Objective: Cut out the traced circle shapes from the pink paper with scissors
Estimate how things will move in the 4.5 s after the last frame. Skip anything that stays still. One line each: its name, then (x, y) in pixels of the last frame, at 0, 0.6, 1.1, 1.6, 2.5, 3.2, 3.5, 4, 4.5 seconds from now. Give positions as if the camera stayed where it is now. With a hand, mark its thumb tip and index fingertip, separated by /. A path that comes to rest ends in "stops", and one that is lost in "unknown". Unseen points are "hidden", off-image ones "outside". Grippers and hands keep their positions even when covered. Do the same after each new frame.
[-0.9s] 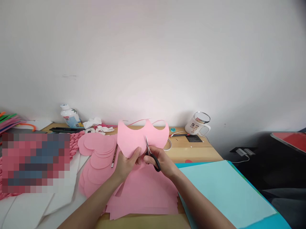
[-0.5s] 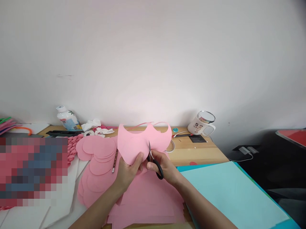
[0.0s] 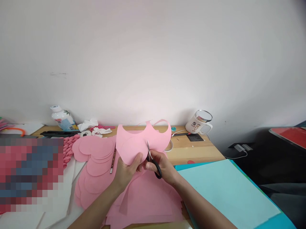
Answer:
right hand: (150, 166)/(144, 165) (148, 165)/(143, 166) (143, 164)/(142, 162) (143, 160)/(143, 163) (143, 162)/(145, 161) (143, 163)/(144, 164) (143, 162)/(144, 164) (147, 167)/(146, 166) (144, 165)/(144, 167)

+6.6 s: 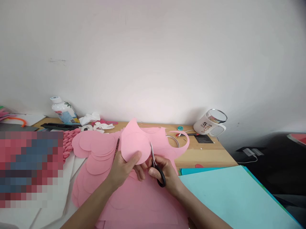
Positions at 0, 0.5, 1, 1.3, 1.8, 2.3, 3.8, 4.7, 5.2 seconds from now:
left hand: (143, 153)/(147, 166) (143, 153)/(148, 166) (143, 153)/(147, 168) (146, 154)/(145, 167) (148, 158)/(145, 171) (148, 158)/(145, 173) (145, 155)/(143, 171) (142, 153)/(142, 171) (143, 154)/(141, 169)

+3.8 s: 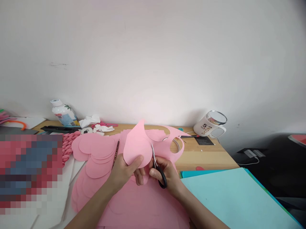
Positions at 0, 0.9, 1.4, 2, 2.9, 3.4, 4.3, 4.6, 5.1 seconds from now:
left hand: (145, 157)/(143, 174) (142, 156)/(142, 174) (143, 156)/(141, 172) (146, 160)/(141, 177) (146, 161)/(140, 177) (145, 161)/(139, 176) (143, 157)/(137, 175) (143, 157)/(138, 174) (145, 159)/(140, 175)

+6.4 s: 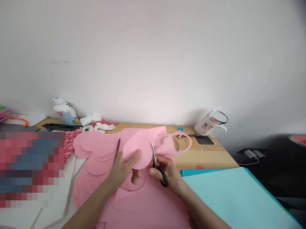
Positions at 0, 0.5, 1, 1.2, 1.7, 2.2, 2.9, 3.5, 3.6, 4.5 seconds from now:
left hand: (142, 151)/(143, 167) (142, 152)/(141, 169) (141, 151)/(139, 168) (140, 151)/(138, 168) (140, 151)/(137, 166) (141, 150)/(142, 163) (146, 157)/(143, 173) (147, 158)/(145, 171) (146, 158)/(144, 171) (145, 157)/(140, 175)

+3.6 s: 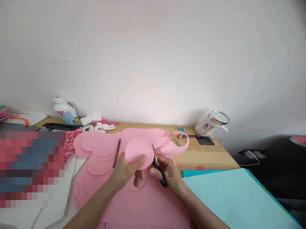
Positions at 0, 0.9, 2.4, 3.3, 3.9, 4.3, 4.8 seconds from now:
left hand: (147, 159)/(145, 172) (146, 157)/(140, 176) (144, 154)/(142, 166) (145, 156)/(140, 172) stops
right hand: (150, 171)/(151, 169) (150, 169)/(154, 171) (149, 169)/(156, 174) (149, 173)/(153, 169) (149, 175)/(152, 168) (151, 174)/(153, 169) (150, 172)/(155, 170)

